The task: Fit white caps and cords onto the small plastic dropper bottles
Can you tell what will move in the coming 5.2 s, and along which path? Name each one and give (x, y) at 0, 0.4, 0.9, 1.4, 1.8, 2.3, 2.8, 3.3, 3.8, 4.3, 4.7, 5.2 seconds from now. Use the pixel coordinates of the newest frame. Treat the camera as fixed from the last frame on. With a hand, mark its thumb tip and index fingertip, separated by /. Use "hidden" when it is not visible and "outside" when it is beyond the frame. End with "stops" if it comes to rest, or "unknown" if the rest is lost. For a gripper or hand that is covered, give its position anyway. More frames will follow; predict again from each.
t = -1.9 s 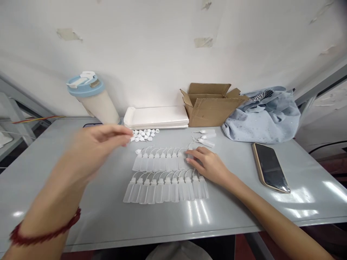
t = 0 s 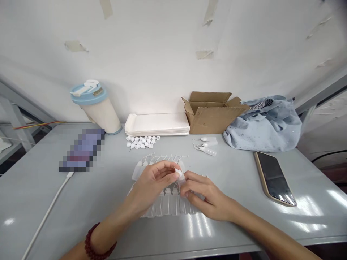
translucent dropper bottle with cord: (182, 180) (184, 180) (188, 181) (190, 182) (190, 185) (189, 178) (190, 179) (190, 181) (209, 154) (212, 147) stops
white needle-tip cap: (178, 172) (177, 174) (181, 179) (182, 180) (181, 185) (178, 179) (180, 181) (179, 183) (200, 153) (203, 146) stops
left hand: (180, 171)/(180, 170) (179, 175)/(178, 175) (184, 183)/(183, 177) (183, 183)/(186, 180) (185, 187)/(187, 190) (180, 175)/(179, 195) (180, 183)/(182, 186) (181, 183)/(178, 198) (144, 153)/(145, 153) (139, 150)/(145, 147) (142, 149)/(146, 147) (146, 148)/(146, 141)
right hand: (189, 192)/(184, 203) (193, 188)/(185, 198) (192, 180)/(191, 195) (193, 180)/(192, 194) (192, 182)/(190, 193) (192, 182)/(184, 176) (194, 179)/(187, 182) (193, 180)/(187, 183) (208, 154)/(205, 152) (210, 148)/(208, 145) (209, 149)/(207, 145) (184, 174)/(180, 174)

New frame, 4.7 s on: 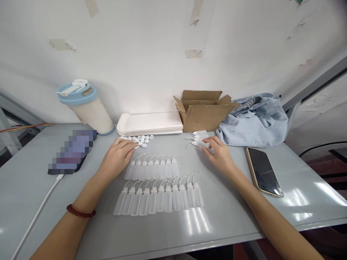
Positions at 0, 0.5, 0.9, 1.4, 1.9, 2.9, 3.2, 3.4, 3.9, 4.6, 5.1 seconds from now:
translucent dropper bottle with cord: (175, 168) (175, 167) (178, 161) (174, 171) (177, 176) (177, 181) (179, 181) (179, 181) (180, 182) (182, 173) (180, 177)
white needle-tip cap: (136, 147) (136, 147) (153, 157) (166, 166) (169, 170) (170, 178) (170, 178) (171, 177) (171, 179) (171, 174) (170, 178)
left hand: (135, 148)/(140, 146) (138, 147)/(139, 140) (155, 157)/(156, 155) (167, 167)/(165, 165) (169, 173)/(168, 169) (171, 174)/(170, 183) (172, 178)/(172, 181) (172, 179)/(174, 177) (173, 179)/(173, 183) (172, 175)/(173, 179) (173, 175)/(166, 195)
right hand: (202, 146)/(200, 143) (176, 172)/(173, 172) (179, 168)/(176, 169) (177, 182)/(178, 184) (179, 179)/(183, 180) (177, 183)/(181, 185) (179, 180)/(183, 181) (179, 179)/(183, 180) (179, 180)/(182, 179) (183, 174)/(177, 178) (184, 179)/(176, 175)

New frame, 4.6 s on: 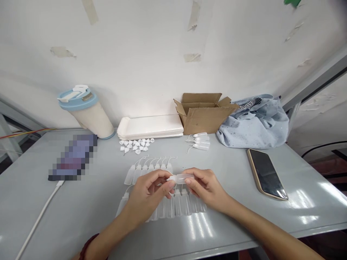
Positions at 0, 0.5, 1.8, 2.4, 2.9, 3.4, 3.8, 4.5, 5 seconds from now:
translucent dropper bottle with cord: (184, 178) (182, 182) (204, 148) (204, 151) stops
white needle-tip cap: (172, 179) (172, 183) (196, 147) (196, 151) stops
translucent dropper bottle with cord: (201, 201) (201, 201) (201, 201) (201, 201) (201, 200) (205, 177) (186, 183) (184, 189) (185, 189)
white needle-tip cap: hidden (126, 150) (127, 150) (126, 152) (141, 158) (160, 171) (171, 179) (174, 186) (174, 185)
left hand: (173, 180)/(174, 184) (174, 180)/(168, 201) (125, 151)/(127, 148) (129, 153)/(130, 150) (141, 159)/(140, 155) (160, 172)/(162, 170) (170, 179)/(173, 176) (171, 184)/(176, 186) (169, 185)/(176, 187)
right hand: (184, 179)/(179, 183) (186, 184)/(177, 180) (205, 151)/(204, 147) (205, 153)/(204, 151) (204, 191)/(219, 194) (203, 180)/(218, 185) (184, 185)/(186, 194) (184, 187)/(181, 200) (184, 181)/(179, 186)

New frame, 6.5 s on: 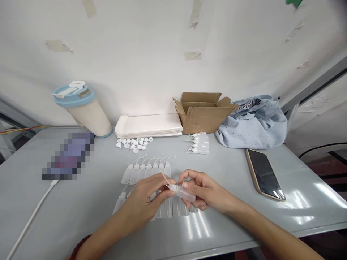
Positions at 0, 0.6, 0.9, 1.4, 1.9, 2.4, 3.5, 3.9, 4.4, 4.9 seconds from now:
translucent dropper bottle with cord: (185, 194) (181, 184) (182, 182) (183, 186) (183, 187) (182, 190) (202, 146) (203, 144) stops
white needle-tip cap: (173, 188) (170, 184) (170, 185) (171, 189) (172, 190) (171, 190) (196, 141) stops
translucent dropper bottle with cord: (193, 207) (193, 207) (193, 207) (193, 207) (193, 207) (193, 207) (193, 207) (193, 207) (193, 207) (193, 199)
white needle-tip cap: hidden hidden hidden hidden hidden hidden hidden hidden (130, 152) (145, 160)
left hand: (173, 189)/(177, 189) (172, 184)/(170, 199) (170, 188)/(174, 185) (173, 193)/(172, 200) (173, 191)/(172, 200) (171, 186)/(162, 207) (137, 156)/(140, 154) (134, 154)/(138, 153) (133, 153)/(133, 150) (148, 162)/(146, 159)
right hand: (183, 182)/(181, 187) (183, 186)/(178, 182) (184, 183)/(179, 183) (185, 186)/(180, 187) (185, 186)/(179, 188) (184, 194)/(177, 188) (206, 147)/(201, 149) (205, 146)/(201, 140) (207, 147)/(204, 141) (194, 206)/(214, 205)

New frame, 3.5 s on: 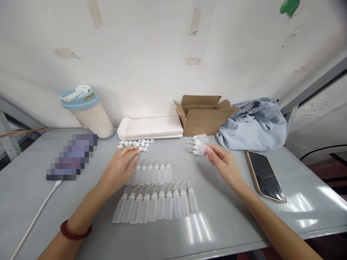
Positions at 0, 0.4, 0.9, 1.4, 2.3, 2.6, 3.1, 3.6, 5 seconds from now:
translucent dropper bottle with cord: (193, 201) (193, 201) (193, 201) (194, 199) (192, 185) (183, 194) stops
white needle-tip cap: hidden hidden (132, 154) (147, 162) (161, 176) (172, 187) (173, 189) (173, 190) (174, 192)
left hand: (139, 157)/(142, 155) (136, 156)/(140, 154) (135, 155)/(135, 152) (150, 163)/(148, 160) (163, 178)/(163, 175) (172, 188)/(175, 187) (174, 187)/(174, 191) (173, 194)/(172, 189) (174, 191)/(172, 203)
right hand: (207, 149)/(202, 151) (206, 148)/(202, 142) (207, 148)/(205, 143) (195, 207)/(215, 206) (191, 192)/(206, 196) (184, 201)/(195, 205) (181, 194)/(192, 204) (182, 193)/(185, 208) (182, 194)/(185, 208)

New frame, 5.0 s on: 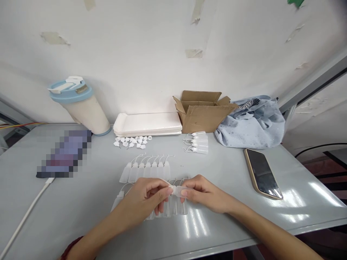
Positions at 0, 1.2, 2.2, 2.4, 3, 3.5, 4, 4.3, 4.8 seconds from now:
translucent dropper bottle with cord: (182, 191) (177, 182) (177, 179) (182, 173) (181, 159) (183, 161) (194, 147) (202, 142) (202, 142)
white needle-tip cap: (172, 190) (166, 182) (168, 179) (173, 171) (173, 159) (175, 160) (187, 146) (194, 140) (194, 142)
left hand: (173, 189)/(170, 201) (169, 178)/(161, 196) (172, 177)/(162, 192) (177, 170)/(173, 175) (179, 154)/(172, 163) (179, 159)/(177, 162) (151, 143)/(152, 139) (125, 141)/(128, 137) (127, 143)/(129, 139)
right hand: (181, 193)/(184, 206) (177, 188)/(174, 188) (182, 179)/(192, 189) (187, 163)/(195, 177) (185, 155)/(187, 157) (185, 158)/(193, 165) (193, 144)/(195, 149) (201, 141)/(199, 139) (200, 146)/(199, 142)

